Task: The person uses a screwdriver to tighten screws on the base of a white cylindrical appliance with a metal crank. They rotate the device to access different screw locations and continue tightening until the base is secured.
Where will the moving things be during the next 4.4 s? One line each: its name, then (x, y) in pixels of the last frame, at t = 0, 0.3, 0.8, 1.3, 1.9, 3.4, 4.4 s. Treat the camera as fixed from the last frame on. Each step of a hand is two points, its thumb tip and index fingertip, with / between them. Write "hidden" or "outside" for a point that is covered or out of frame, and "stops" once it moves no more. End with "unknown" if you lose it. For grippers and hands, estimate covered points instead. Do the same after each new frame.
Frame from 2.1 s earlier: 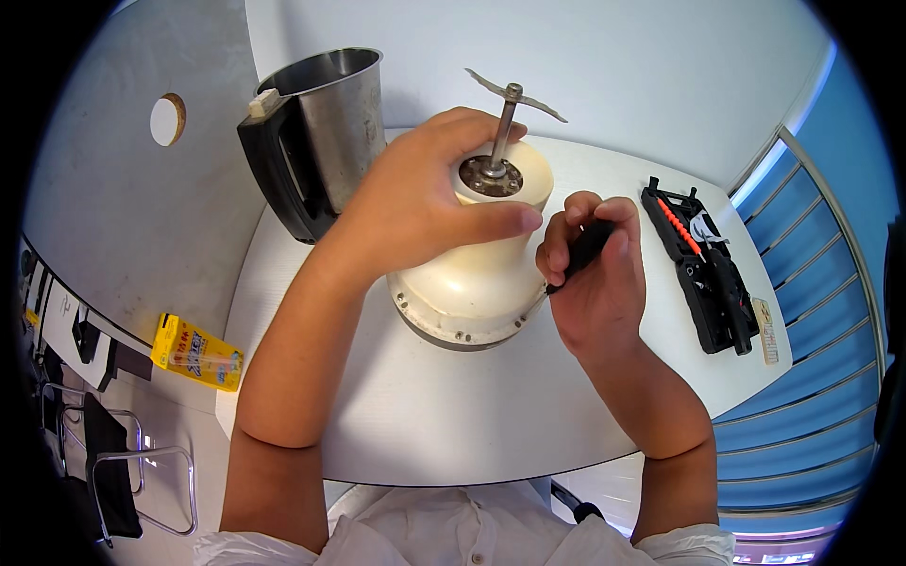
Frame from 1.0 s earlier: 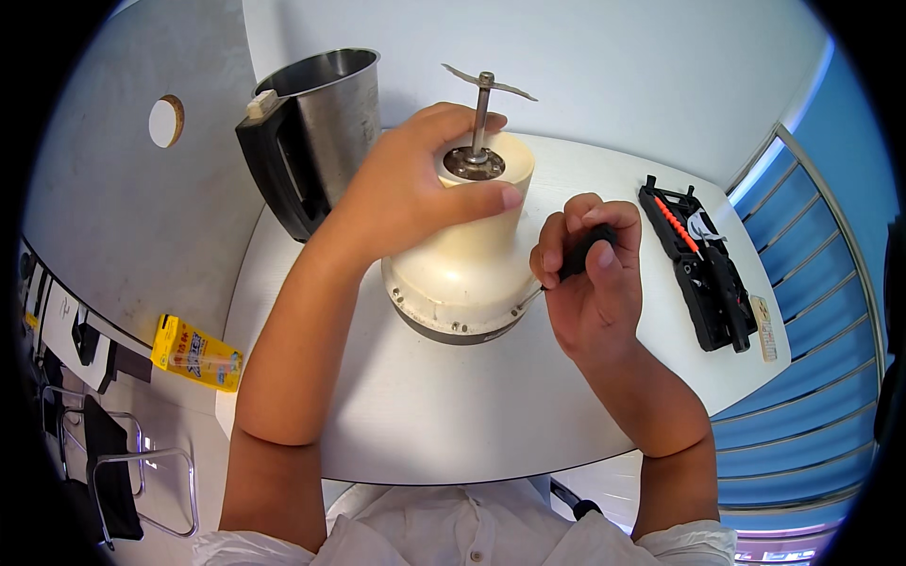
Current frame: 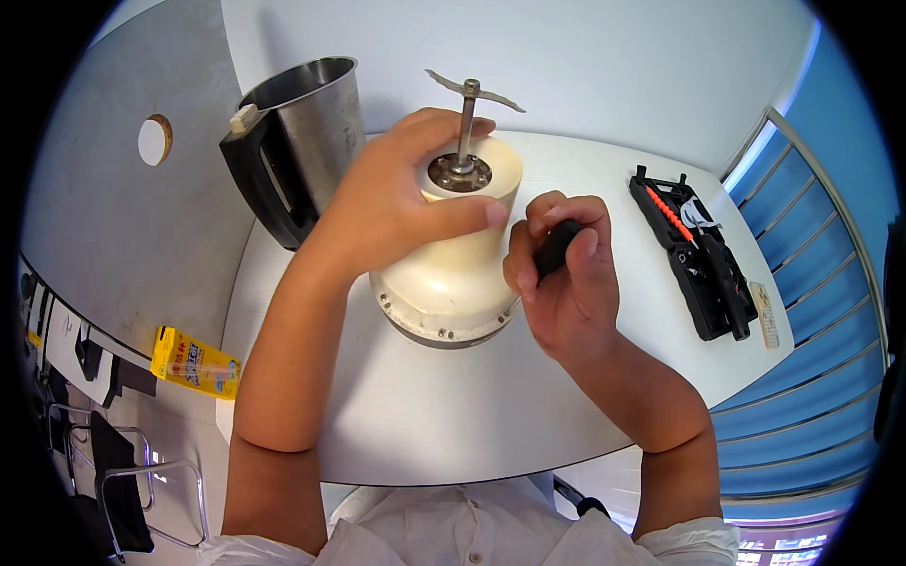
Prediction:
right hand: (594, 231)/(553, 219) (592, 223)/(531, 225) (615, 230)/(558, 228) (608, 218)/(547, 257) (597, 230)/(530, 249) (600, 223)/(545, 216) (600, 239)/(552, 227)

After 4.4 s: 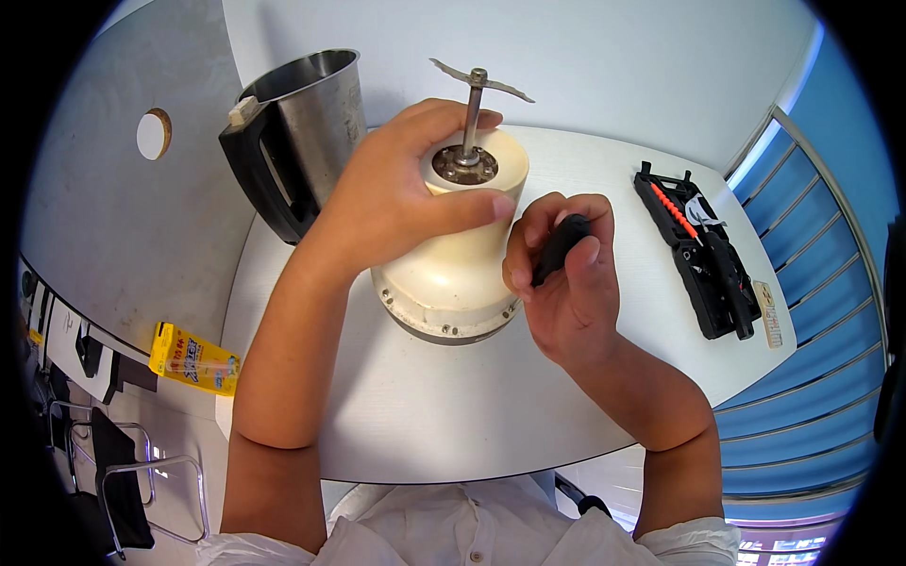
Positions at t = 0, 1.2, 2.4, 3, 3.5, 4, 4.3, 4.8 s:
black-handled screwdriver: (553, 255) (556, 259) (566, 231) (557, 256) (554, 259) (551, 263) (534, 270) (532, 269)
left hand: (498, 206)/(485, 126) (508, 207)/(481, 127) (462, 235)/(465, 128) (488, 202)/(472, 120) (497, 203)/(481, 125) (494, 202)/(480, 130) (496, 204)/(481, 129) (500, 208)/(485, 132)
right hand: (609, 234)/(558, 221) (599, 252)/(547, 226) (627, 191)/(567, 168) (611, 219)/(567, 205) unknown

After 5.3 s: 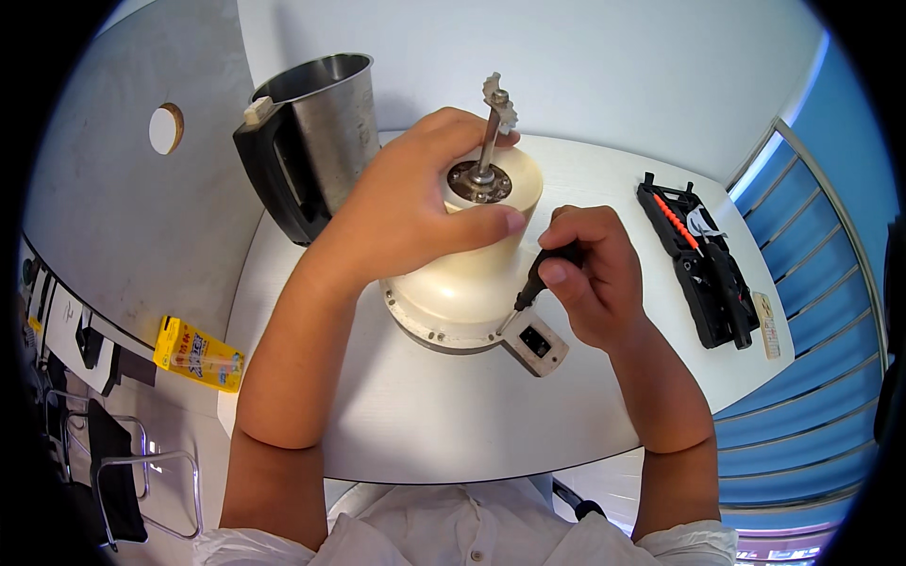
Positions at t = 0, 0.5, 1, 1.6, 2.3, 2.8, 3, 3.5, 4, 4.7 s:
cream appliance head with metal blade: (463, 260) (452, 267) (417, 226) (430, 232) (422, 227) stops
black-handled screwdriver: (541, 276) (515, 286) (472, 214) (492, 228) (483, 229) (477, 235) (485, 230) (489, 222) (488, 232) (486, 230)
left hand: (511, 220)/(500, 148) (505, 249)/(497, 133) (459, 170)/(429, 108) (478, 180)/(445, 116) (481, 200)/(446, 107) (480, 203)/(449, 105) (478, 207)/(448, 105) stops
right hand: (539, 266)/(543, 244) (498, 298)/(505, 262) (461, 219)/(465, 183) (475, 196)/(499, 183) (472, 215)/(495, 196) (479, 218)/(475, 204) (492, 211)/(492, 205) (469, 214)/(491, 178) (457, 224)/(488, 196) (469, 219)/(483, 198)

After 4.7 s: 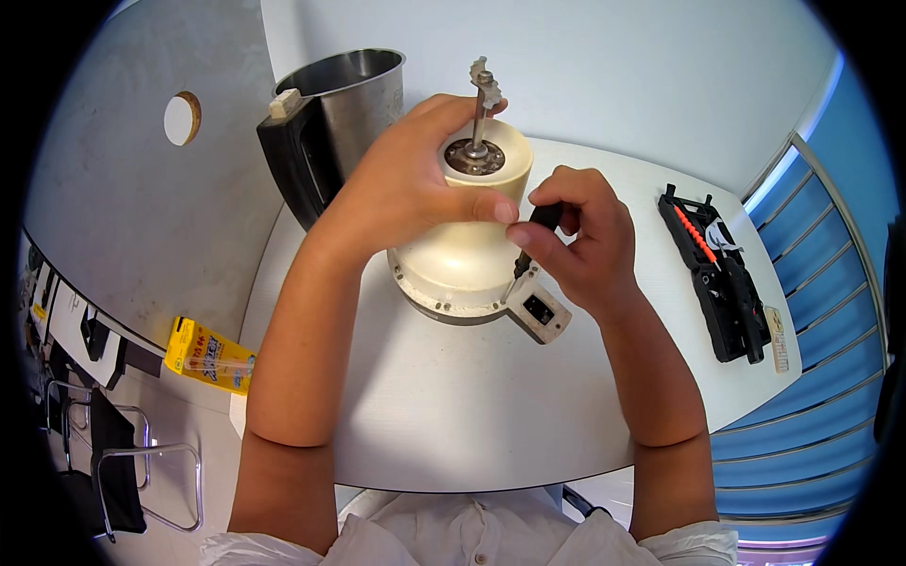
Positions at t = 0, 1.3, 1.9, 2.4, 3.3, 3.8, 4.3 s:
black-handled screwdriver: (532, 243) (519, 227) (520, 233) (531, 228) (531, 232) stops
left hand: (522, 220)/(493, 108) (508, 197)/(475, 105) (509, 198)/(478, 104) (518, 198)/(483, 106) stops
right hand: (515, 231)/(531, 210) (537, 206)/(524, 174) (534, 200)/(526, 174) (539, 201)/(545, 179) (569, 185)/(519, 184) (577, 193)/(536, 190) (580, 192)/(540, 190)

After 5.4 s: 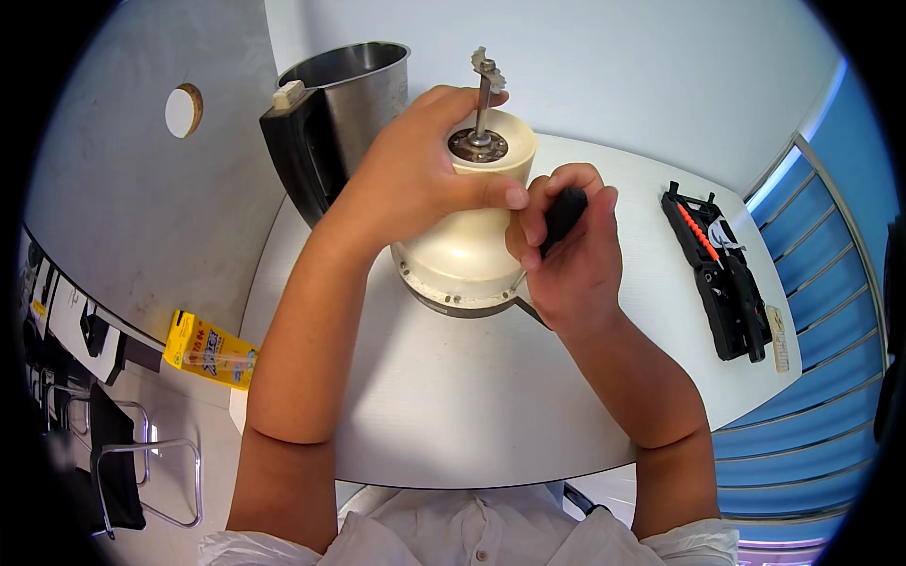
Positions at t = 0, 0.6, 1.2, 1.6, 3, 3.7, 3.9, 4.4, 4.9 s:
black-handled screwdriver: (553, 229) (554, 232) (570, 230) (646, 201) (587, 281) (586, 282) (586, 282) (567, 282) (560, 276)
left hand: (529, 198)/(493, 99) (535, 205)/(499, 101) (525, 199)/(497, 101) (523, 191)/(494, 96) (512, 180)/(494, 113) (503, 178)/(494, 113) (505, 180)/(494, 111) unknown
right hand: (609, 185)/(549, 198) (610, 177)/(550, 192) (629, 177)/(576, 193) (718, 147)/(659, 151) (631, 206)/(588, 262) (631, 208)/(586, 266) (633, 208)/(584, 264) (622, 216)/(543, 257) (613, 215)/(574, 212)

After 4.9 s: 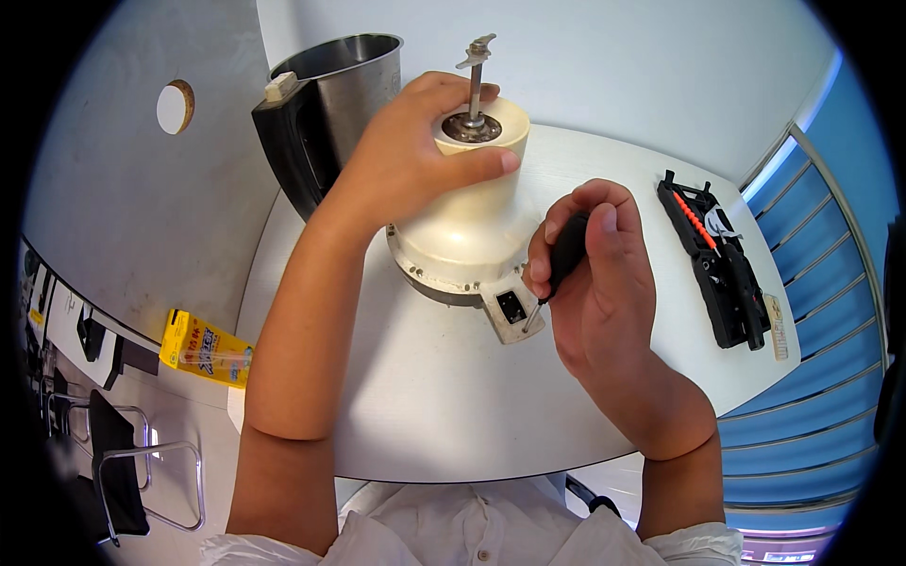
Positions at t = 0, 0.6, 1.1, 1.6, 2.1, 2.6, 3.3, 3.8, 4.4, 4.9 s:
black-handled screwdriver: (561, 262) (566, 275) (582, 255) (576, 293) (575, 258) (562, 284) (569, 269) (590, 239) (570, 271) (576, 281)
left hand: (506, 165)/(487, 97) (502, 162)/(488, 99) (517, 154)/(483, 99) (511, 158)/(491, 98) (511, 153)/(483, 97) (505, 147)/(474, 96) (507, 153)/(491, 94) (510, 139)/(473, 95) (512, 150)/(482, 93) (527, 165)/(489, 88)
right hand: (613, 199)/(573, 197) (624, 226)/(567, 236) (625, 207)/(588, 217) (634, 259)/(569, 278) (625, 203)/(557, 242) (607, 246)/(541, 261) (632, 206)/(563, 255) (644, 184)/(575, 226) (630, 233)/(562, 248) (637, 217)/(561, 272)

